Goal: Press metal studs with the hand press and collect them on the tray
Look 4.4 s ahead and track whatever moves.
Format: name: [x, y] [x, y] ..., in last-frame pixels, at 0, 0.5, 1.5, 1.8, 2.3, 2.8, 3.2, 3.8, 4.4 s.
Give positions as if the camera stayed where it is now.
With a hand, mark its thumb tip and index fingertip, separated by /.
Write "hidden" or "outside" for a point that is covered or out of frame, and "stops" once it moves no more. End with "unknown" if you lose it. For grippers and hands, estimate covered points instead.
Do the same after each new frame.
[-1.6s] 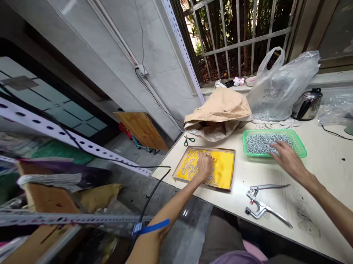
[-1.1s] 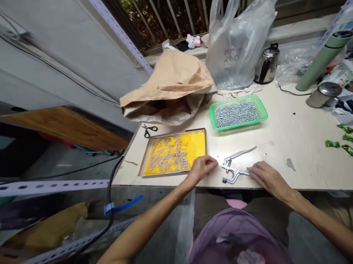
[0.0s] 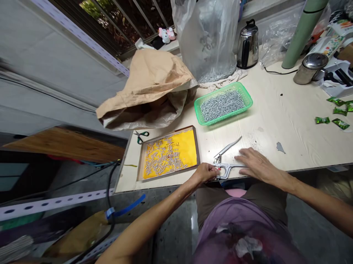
silver hand press pliers: [226, 163] [226, 162] [234, 160] [229, 159] [225, 159] [224, 151] [224, 150] [213, 155] [221, 152]
small metal stud: [218, 169] [218, 170] hidden hidden hidden hidden hidden [202, 125] hidden
left hand: [224, 171]/[213, 177] [222, 171]/[212, 179] [239, 162]/[236, 161] [242, 170]/[242, 158] [251, 182]/[249, 169] [246, 163]/[254, 158] [204, 169]/[207, 165] [176, 149]/[178, 152] [211, 154]/[209, 154]
right hand: [240, 167]/[235, 159] [240, 165]/[236, 151] [244, 160]/[243, 161] [243, 159]/[243, 154] [221, 162]/[222, 163] [213, 153]/[215, 155] [214, 152]/[215, 154] [201, 123]/[200, 126] [234, 160]/[233, 159]

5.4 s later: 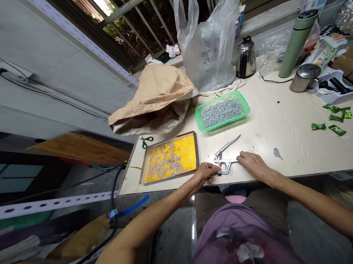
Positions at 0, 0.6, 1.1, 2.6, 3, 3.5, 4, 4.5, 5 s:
silver hand press pliers: [227, 159] [226, 158] [232, 155] [221, 160] [217, 163] [217, 163] [223, 160] stops
small metal stud: [220, 167] [219, 168] hidden hidden [199, 129] hidden hidden hidden hidden
left hand: [224, 167]/[218, 171] [221, 166]/[218, 172] [236, 162]/[237, 148] [246, 187]/[246, 175] [181, 158]/[181, 159] [172, 155]/[174, 155] [217, 164]/[216, 167] [215, 166]/[215, 169] [217, 168]/[214, 173]
right hand: [242, 162]/[239, 162] [238, 160]/[235, 147] [243, 163]/[237, 149] [212, 166]/[216, 168] [199, 131]/[198, 130] [226, 151]/[223, 150] [237, 165]/[235, 166] [237, 165]/[236, 169] [237, 166]/[237, 168]

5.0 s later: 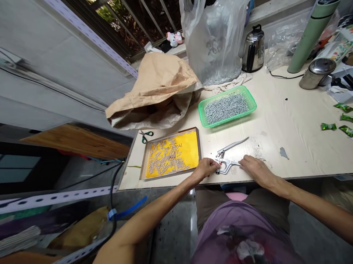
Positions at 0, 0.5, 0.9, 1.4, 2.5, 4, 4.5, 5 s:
silver hand press pliers: [228, 159] [228, 159] [229, 159] [236, 157] [228, 160] [224, 161] [228, 162] [227, 161]
small metal stud: hidden hidden hidden hidden hidden [208, 159] [218, 166] [219, 168]
left hand: [220, 166]/[217, 171] [220, 166]/[217, 171] [227, 164]/[225, 161] [241, 165]/[243, 154] [251, 179]/[253, 170] [203, 158]/[205, 157] [218, 167]/[216, 167] [217, 170]/[215, 170]
right hand: [241, 165]/[241, 166] [241, 166]/[235, 145] [243, 163]/[234, 150] [248, 166]/[246, 155] [244, 140]/[245, 142] [242, 168]/[238, 169] stops

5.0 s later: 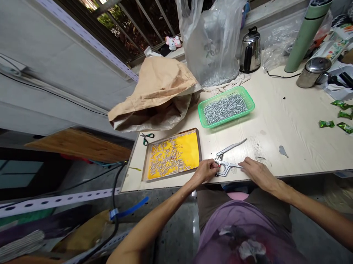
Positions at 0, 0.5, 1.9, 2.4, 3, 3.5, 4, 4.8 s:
silver hand press pliers: [227, 161] [227, 161] [237, 156] [235, 157] [225, 161] [220, 159] [220, 164] [227, 161]
small metal stud: [219, 167] [218, 168] hidden hidden hidden [201, 139] hidden hidden
left hand: [218, 169]/[215, 170] [218, 169]/[215, 170] [240, 163]/[239, 156] [241, 164]/[241, 156] [250, 179]/[251, 167] [231, 168]/[234, 163] [178, 152]/[181, 156] [222, 168]/[217, 172]
right hand: [243, 167]/[240, 169] [240, 171]/[236, 159] [245, 162]/[244, 156] [243, 162]/[242, 153] [222, 161]/[222, 162] [202, 140]/[202, 142] [222, 145]/[219, 144] [245, 168]/[245, 172]

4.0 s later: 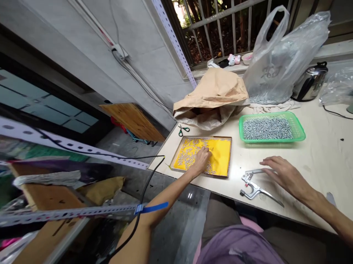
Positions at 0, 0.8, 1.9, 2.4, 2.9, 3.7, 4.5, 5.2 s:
silver hand press pliers: [256, 185] [258, 184] [260, 183] [264, 185] [263, 180] [256, 178] [257, 181] [259, 181]
left hand: [209, 154]/[209, 159] [250, 189]/[242, 191] [267, 199]/[270, 184] [269, 193]/[270, 187] [272, 191]/[276, 183] [264, 220]/[265, 214] [205, 152]/[206, 156] [245, 183]/[245, 180]
right hand: [265, 167]/[259, 164] [279, 200]/[276, 205] [271, 195]/[271, 178] [277, 192]/[276, 190] [278, 188]/[277, 179] [241, 178]/[242, 182] [272, 177]/[269, 177] [275, 197]/[272, 197]

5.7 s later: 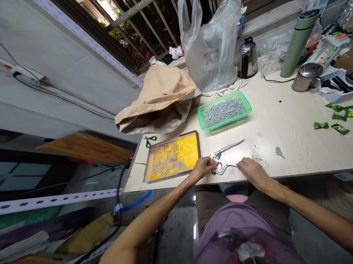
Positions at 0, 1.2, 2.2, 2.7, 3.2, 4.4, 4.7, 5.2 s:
small metal stud: hidden hidden hidden hidden hidden [210, 163] [218, 167] [219, 168]
left hand: [216, 167]/[212, 167] [225, 168]/[225, 162] [238, 160]/[234, 163] [238, 166]/[239, 155] [242, 174]/[243, 165] [208, 164]/[210, 164] [220, 164]/[217, 169] [224, 168]/[217, 172]
right hand: [241, 166]/[239, 169] [238, 162]/[235, 156] [238, 158]/[240, 161] [239, 156]/[239, 149] [216, 160]/[216, 161] [236, 163]/[236, 166] [240, 161]/[241, 165] [241, 162]/[240, 165]

